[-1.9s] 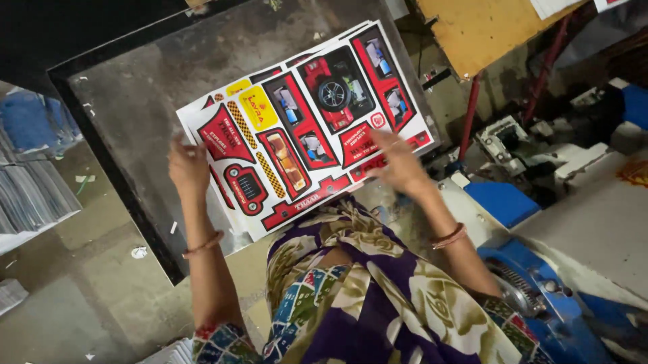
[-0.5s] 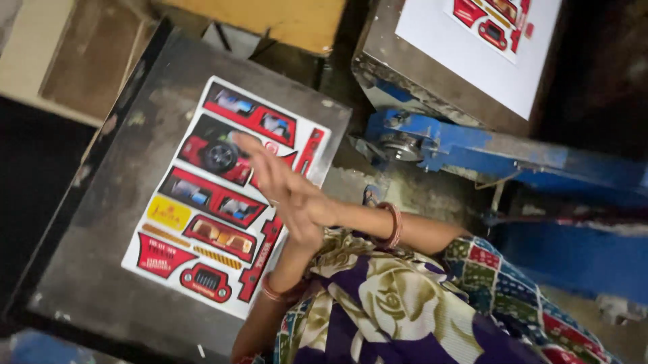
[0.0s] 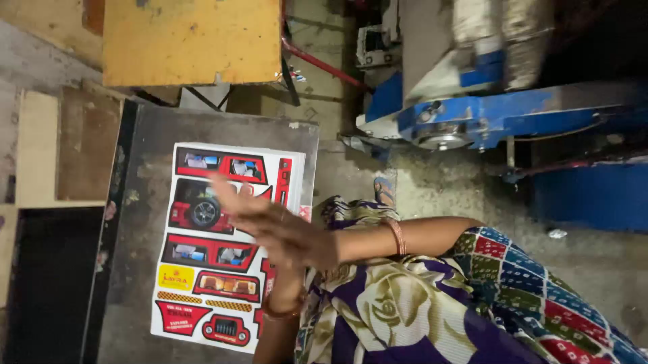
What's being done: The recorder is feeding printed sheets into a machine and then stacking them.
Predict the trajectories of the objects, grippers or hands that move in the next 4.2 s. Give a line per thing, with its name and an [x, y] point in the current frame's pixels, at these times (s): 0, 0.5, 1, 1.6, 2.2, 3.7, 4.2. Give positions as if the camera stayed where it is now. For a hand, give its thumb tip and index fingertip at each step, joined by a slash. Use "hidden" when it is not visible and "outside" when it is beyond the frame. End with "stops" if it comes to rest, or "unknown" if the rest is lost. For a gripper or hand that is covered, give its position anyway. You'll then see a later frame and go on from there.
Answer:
red car sticker sheet: hidden hidden hidden outside [209, 277] [248, 209] [248, 209]
red car sticker sheet: hidden hidden hidden hidden outside outside [286, 110]
left hand: [297, 244]/[285, 223] [304, 144]/[311, 132] [301, 134]/[303, 126] [308, 135]/[304, 129] [199, 348]/[193, 345] [326, 144]/[318, 134] [272, 194]/[269, 193]
right hand: [296, 259]/[232, 225] [343, 222]/[316, 164] [506, 35]/outside [322, 107]/[327, 71] [280, 233]/[264, 219] outside [319, 203]/[309, 181]

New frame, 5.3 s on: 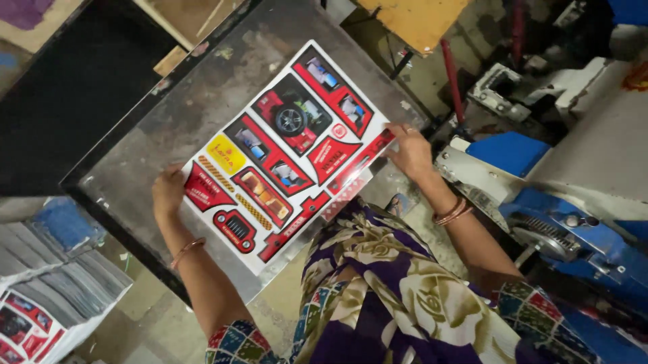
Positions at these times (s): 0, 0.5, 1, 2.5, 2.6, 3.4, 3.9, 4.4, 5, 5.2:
red car sticker sheet: [283, 157] [253, 152] [253, 152] hidden hidden hidden hidden hidden hidden hidden
red car sticker sheet: hidden hidden [647, 114] [280, 178] [272, 180] [228, 169] [228, 169] hidden hidden hidden
red car sticker sheet: hidden hidden hidden hidden hidden outside [436, 116] [270, 219] [287, 207] [285, 203]
left hand: [179, 172]/[184, 165] [298, 133]/[291, 123] [433, 142]/[433, 131] [183, 208]/[183, 199] [183, 201]/[176, 197] [459, 180]/[463, 169] [343, 153]/[341, 159] [186, 253]/[182, 258] [179, 210]/[178, 210] [218, 200]/[201, 196]
right hand: [385, 154]/[387, 124] [502, 156]/[504, 152] [633, 120]/outside [385, 184]/[394, 150] [388, 186]/[400, 155] outside [425, 189]/[428, 169] [352, 232]/[350, 201] [386, 198]/[390, 162] [407, 204]/[419, 177]

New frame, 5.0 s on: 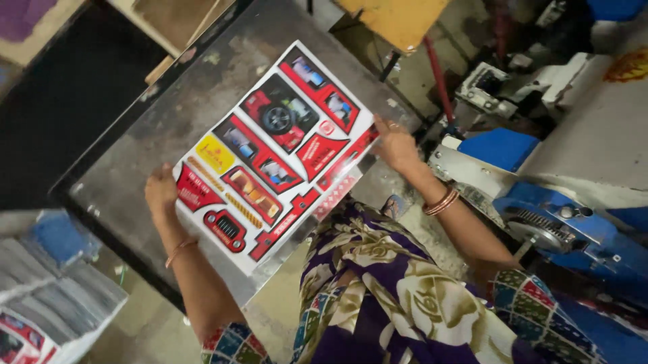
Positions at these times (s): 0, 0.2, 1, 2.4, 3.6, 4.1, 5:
red car sticker sheet: hidden hidden [637, 74] [266, 186] [317, 171] hidden hidden
red car sticker sheet: hidden hidden hidden hidden [539, 109] [271, 219] [282, 212]
left hand: [168, 165]/[167, 167] [207, 152]/[190, 149] [423, 151]/[425, 138] [165, 185]/[161, 186] [417, 150]/[411, 148] [187, 240]/[178, 232] [178, 201]/[172, 202]
right hand: [375, 152]/[378, 115] [395, 157]/[406, 127] [543, 106]/[574, 103] [368, 177]/[371, 143] [448, 162]/[475, 139] [356, 212]/[352, 199] [383, 205]/[394, 173]

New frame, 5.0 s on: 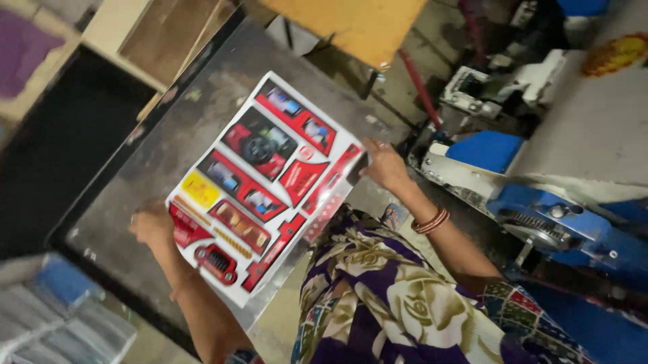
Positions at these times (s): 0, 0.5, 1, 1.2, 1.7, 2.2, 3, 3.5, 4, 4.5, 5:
red car sticker sheet: [261, 187] [297, 173] [297, 173] [297, 173] hidden hidden hidden hidden hidden hidden hidden
red car sticker sheet: hidden hidden [617, 41] [473, 60] [272, 230] [284, 216] [377, 176] [377, 176] hidden hidden hidden
red car sticker sheet: hidden hidden hidden [621, 34] [621, 34] hidden hidden [608, 64] [308, 207] [315, 236] [324, 224]
left hand: [162, 201]/[156, 203] [361, 150]/[354, 129] [438, 156]/[439, 144] [370, 148]/[368, 143] [188, 272]/[183, 269] [180, 226]/[179, 225] [376, 155]/[372, 139] [440, 153]/[438, 144] [219, 247]/[212, 245] [208, 256]/[193, 254] [212, 246]/[208, 241]
right hand: [363, 171]/[368, 137] outside [502, 111]/[531, 98] [418, 174]/[424, 146] [333, 220]/[330, 197] [379, 189]/[375, 151] outside [497, 118]/[526, 104] [396, 206]/[391, 191] [407, 218]/[406, 169] [416, 198]/[415, 170]

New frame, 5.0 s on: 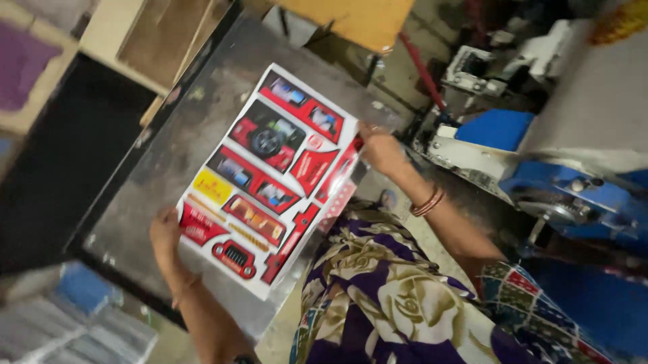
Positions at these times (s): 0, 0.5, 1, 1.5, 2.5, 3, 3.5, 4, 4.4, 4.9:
red car sticker sheet: [271, 180] [267, 155] [267, 155] hidden hidden hidden hidden hidden hidden hidden
red car sticker sheet: hidden hidden [559, 23] [254, 153] [252, 189] [271, 155] [271, 155] hidden hidden hidden
red car sticker sheet: hidden hidden hidden [599, 14] hidden hidden [542, 49] [251, 158] [249, 180] [264, 169]
left hand: [175, 210]/[173, 206] [269, 145]/[258, 142] [403, 125]/[403, 117] [196, 204]/[184, 201] [156, 199]/[151, 202] [361, 124]/[354, 109] [418, 120]/[419, 114] [184, 217]/[173, 209] [150, 228]/[136, 229] [160, 192]/[158, 192]
right hand: [365, 153]/[362, 125] outside/[639, 98] [456, 85]/[490, 66] [336, 154]/[334, 139] [360, 159]/[357, 128] outside [462, 87]/[495, 67] [332, 154]/[329, 138] [335, 164]/[324, 114] [365, 142]/[362, 109]

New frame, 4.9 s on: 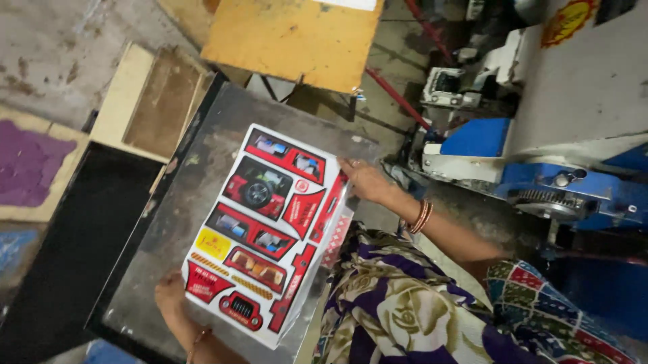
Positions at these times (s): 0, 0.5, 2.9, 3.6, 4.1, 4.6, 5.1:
red car sticker sheet: [263, 231] [271, 210] hidden hidden hidden hidden hidden
red car sticker sheet: hidden hidden hidden [432, 92] [270, 274] [294, 249] [295, 233]
left hand: [177, 269]/[176, 269] [299, 193]/[289, 186] [300, 206]/[291, 201] [382, 159]/[380, 156] [219, 336]/[218, 341] [218, 296]/[217, 296] [230, 273]/[215, 278]
right hand: [353, 183]/[343, 154] [589, 99]/[578, 109] [573, 109]/[565, 112] [404, 170]/[411, 140] [346, 249]/[335, 234] [385, 221]/[361, 182] [412, 210]/[409, 183]

